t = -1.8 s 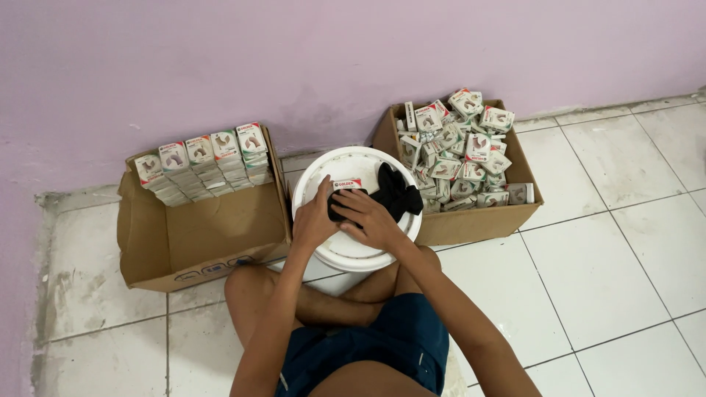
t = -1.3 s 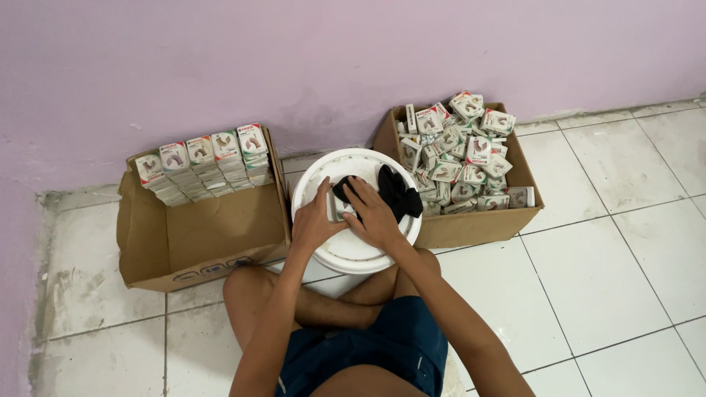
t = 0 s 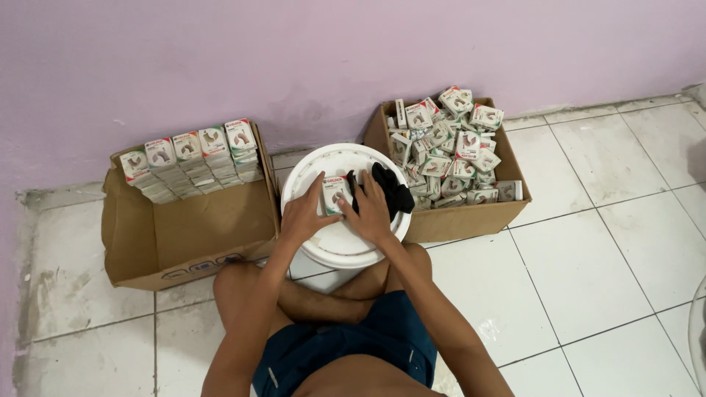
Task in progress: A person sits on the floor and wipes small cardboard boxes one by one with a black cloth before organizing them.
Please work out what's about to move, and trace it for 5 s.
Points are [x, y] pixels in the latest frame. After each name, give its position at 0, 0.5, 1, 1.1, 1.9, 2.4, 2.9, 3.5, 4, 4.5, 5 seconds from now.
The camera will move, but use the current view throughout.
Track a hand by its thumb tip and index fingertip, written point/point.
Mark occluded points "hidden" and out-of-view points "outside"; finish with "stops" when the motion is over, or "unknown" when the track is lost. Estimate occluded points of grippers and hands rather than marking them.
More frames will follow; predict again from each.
small black cloth: [355, 189] [341, 203] [334, 186] [331, 189] [327, 202] [369, 214] [367, 212] [368, 210] [359, 200] stops
left hand: [340, 217]/[323, 171] [334, 216]/[320, 172] [338, 217]/[314, 168] [330, 217]/[312, 166] [333, 215]/[312, 166] [344, 221]/[313, 167] [341, 224]/[323, 174] [345, 226]/[329, 179] [326, 202]/[331, 186] [323, 198]/[333, 190] [313, 194]/[324, 186]
right hand: [337, 199]/[351, 181] [342, 214]/[342, 197] [315, 197]/[331, 170] [312, 205]/[324, 174] [304, 215]/[320, 178] [343, 183]/[350, 162] [358, 185]/[346, 177] [358, 183]/[347, 176] [346, 196]/[344, 179] [340, 205]/[348, 187] [338, 203]/[348, 186]

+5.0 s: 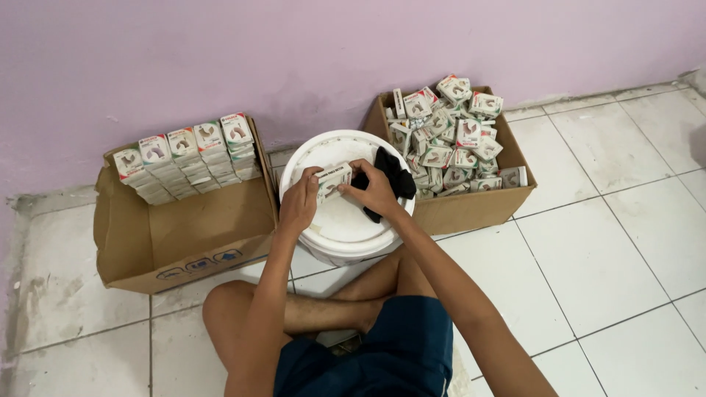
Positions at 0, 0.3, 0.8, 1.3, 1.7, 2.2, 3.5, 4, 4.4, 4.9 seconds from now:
small black cloth: [363, 186] [363, 186] [362, 186] [364, 191] [364, 189] [364, 187] [366, 208] stops
left hand: [311, 176]/[322, 170] [319, 178]/[323, 168] [326, 186]/[332, 168] [329, 185]/[328, 169] [325, 178]/[327, 174] [324, 176]/[323, 183] [329, 183]/[323, 168] [321, 178]/[311, 158] [319, 178]/[315, 157] [336, 194]/[320, 161]
right hand: [338, 188]/[348, 171] [339, 185]/[346, 163] [340, 188]/[345, 166] [338, 190]/[350, 171] [338, 186]/[352, 170] [336, 187]/[354, 169] [362, 164]/[352, 174] [352, 178]/[346, 169] [350, 181]/[345, 168] [358, 174]/[358, 172]

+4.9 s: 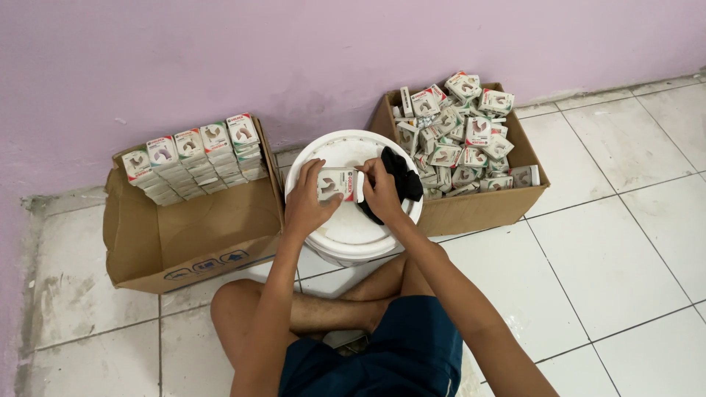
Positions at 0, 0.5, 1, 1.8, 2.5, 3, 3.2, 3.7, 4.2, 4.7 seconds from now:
small white cardboard box with red and green print: [336, 184] [339, 179] [342, 178] [340, 174] [345, 176] [342, 179] [343, 179] [357, 182] [350, 181] [346, 177]
left hand: [342, 195]/[326, 161] [346, 200]/[328, 167] [348, 200]/[329, 174] [348, 196]/[326, 173] [350, 201]/[328, 175] [348, 205]/[322, 178] [348, 203]/[323, 178] [359, 209]/[340, 178] [353, 204]/[339, 173] [349, 201]/[332, 172]
right hand: [365, 174]/[364, 172] [363, 165]/[361, 180] [353, 175]/[351, 165] [364, 177]/[358, 180] [358, 180]/[355, 173] [349, 189]/[343, 180] [352, 190]/[346, 179] [374, 182]/[370, 169] [362, 181]/[355, 173] [375, 162]/[383, 169]

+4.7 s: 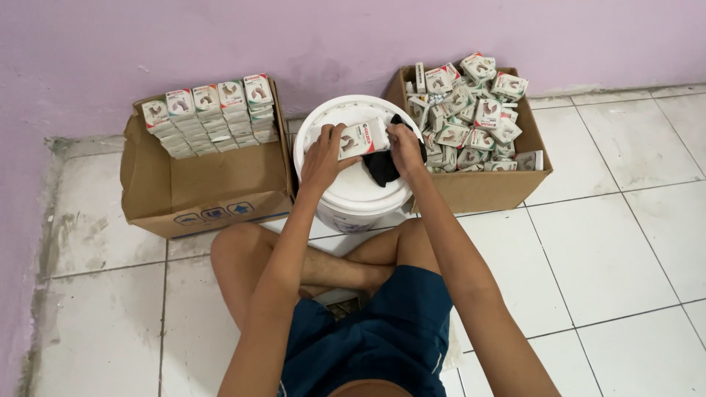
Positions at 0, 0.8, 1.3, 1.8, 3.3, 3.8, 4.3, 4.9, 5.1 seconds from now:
small white cardboard box with red and green print: [357, 140] [343, 118] stops
small black cloth: [379, 167] [379, 167] [379, 167] [372, 152] [358, 163] [359, 157] [358, 155] [358, 151] [358, 149]
shiny silver-blue plastic packet: hidden [380, 131] [363, 149] [351, 153] [351, 151] [349, 153] hidden hidden hidden
left hand: [359, 159]/[346, 129] [332, 138]/[329, 111] [361, 170]/[367, 143] [353, 168]/[353, 141] [347, 170]/[353, 146] [349, 167]/[354, 149] [351, 169]/[350, 142] stops
right hand: [388, 126]/[394, 135] [397, 117]/[395, 119] [370, 131]/[364, 127] [365, 141]/[365, 123] [364, 167]/[358, 159] [368, 168]/[355, 151] [351, 167]/[350, 146] [351, 163]/[359, 140] [347, 162]/[360, 140]

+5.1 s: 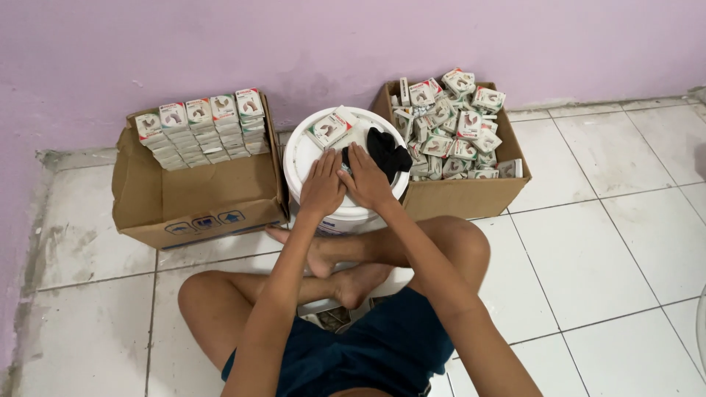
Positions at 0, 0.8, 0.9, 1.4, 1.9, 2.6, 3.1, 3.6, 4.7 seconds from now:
shiny silver-blue plastic packet: hidden hidden hidden [341, 176] [341, 170] [342, 170] [342, 167] [342, 168] [345, 156]
right hand: [336, 169]/[349, 149] [334, 170]/[341, 148] [335, 169]/[342, 147] [341, 169]/[342, 156] [347, 172]/[340, 157] [343, 169]/[339, 148] [335, 173]/[343, 143] [337, 170]/[342, 143] [349, 162]/[346, 156]

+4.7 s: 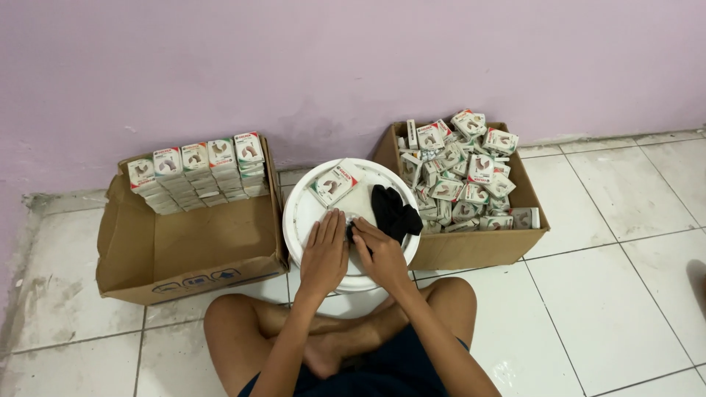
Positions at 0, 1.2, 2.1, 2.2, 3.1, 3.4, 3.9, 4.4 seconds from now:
small black cloth: [353, 234] [349, 233] [343, 235] [345, 243] [354, 217] [353, 211] [351, 210] [352, 223]
shiny silver-blue plastic packet: [349, 224] [345, 223] [342, 224] [344, 231] [343, 238] [344, 234] [346, 231] [348, 218]
right hand: [353, 236]/[350, 227] [339, 252]/[349, 224] [326, 258]/[343, 223] [325, 267]/[342, 231] [332, 253]/[343, 222] [334, 246]/[343, 216] [332, 241]/[340, 208] [333, 256]/[340, 226]

